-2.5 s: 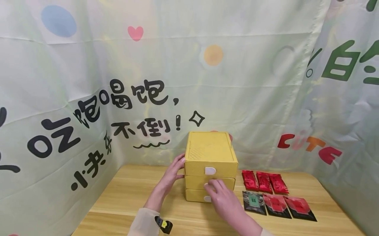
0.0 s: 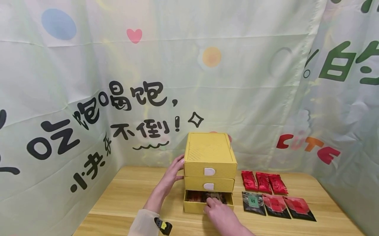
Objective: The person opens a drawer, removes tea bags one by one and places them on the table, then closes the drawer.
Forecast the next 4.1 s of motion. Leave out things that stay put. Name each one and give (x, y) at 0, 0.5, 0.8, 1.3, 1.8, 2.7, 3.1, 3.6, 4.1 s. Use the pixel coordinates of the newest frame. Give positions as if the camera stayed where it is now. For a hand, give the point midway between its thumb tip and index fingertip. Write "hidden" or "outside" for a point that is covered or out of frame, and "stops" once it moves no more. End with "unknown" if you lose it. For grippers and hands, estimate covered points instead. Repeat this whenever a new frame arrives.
yellow drawer with white tab: (207, 202) (208, 207) (208, 210) (208, 215) stops
dark tea bag with cream label: (215, 197) (215, 197) (215, 197) (215, 197) (215, 197) (215, 197) (212, 213) stops
right hand: (213, 213) (207, 228) outside outside outside (214, 213) (218, 218) stops

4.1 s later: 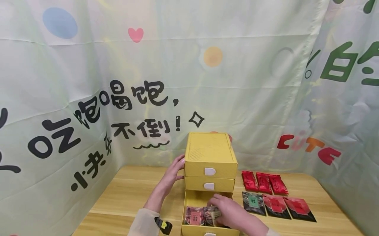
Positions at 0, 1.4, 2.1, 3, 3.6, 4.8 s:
dark tea bag with cream label: (214, 216) (225, 205) (245, 208) (256, 220) (257, 223) (257, 224)
right hand: (216, 218) (226, 200) (243, 201) (255, 212) (255, 216) (256, 220)

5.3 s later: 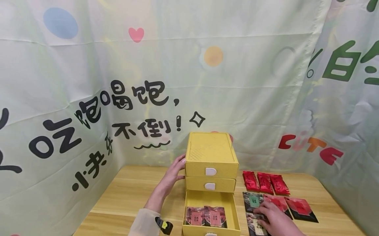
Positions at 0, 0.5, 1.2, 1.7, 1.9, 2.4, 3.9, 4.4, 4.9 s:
right hand: (257, 221) (249, 206) (227, 205) (218, 213) (216, 214) stops

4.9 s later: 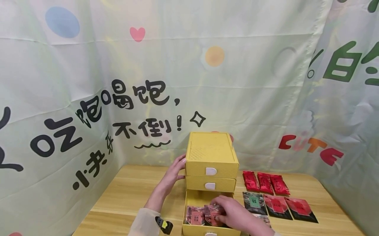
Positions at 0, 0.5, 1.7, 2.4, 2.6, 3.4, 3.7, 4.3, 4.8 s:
dark tea bag with pink label: (214, 216) (216, 214) (225, 203) (232, 204) (236, 203) (254, 206) (261, 207) (278, 216) (285, 225)
right hand: (216, 215) (216, 211) (228, 193) (239, 194) (242, 193) (258, 196) (265, 198) (280, 205) (288, 218)

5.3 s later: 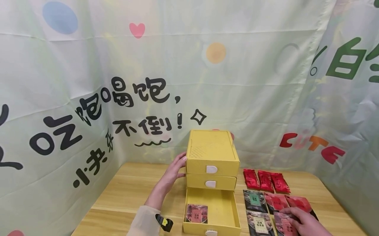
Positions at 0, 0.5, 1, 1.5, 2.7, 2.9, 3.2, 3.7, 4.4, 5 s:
right hand: (289, 220) (285, 219) (285, 221) (285, 222) (280, 211) (273, 204) (259, 198) (236, 195) (215, 200) (204, 211)

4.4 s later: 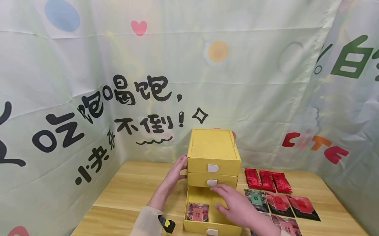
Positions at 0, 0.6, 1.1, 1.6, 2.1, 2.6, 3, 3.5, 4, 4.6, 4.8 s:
dark tea bag with pink label: (198, 212) (198, 212) (197, 212) (197, 212) (197, 212) (197, 212) (200, 211) (204, 206) (214, 199) (232, 199) (239, 200)
right hand: (216, 199) (205, 209) (202, 212) (204, 215) (203, 212) (202, 213) (204, 211) (208, 203) (217, 194) (235, 194) (242, 194)

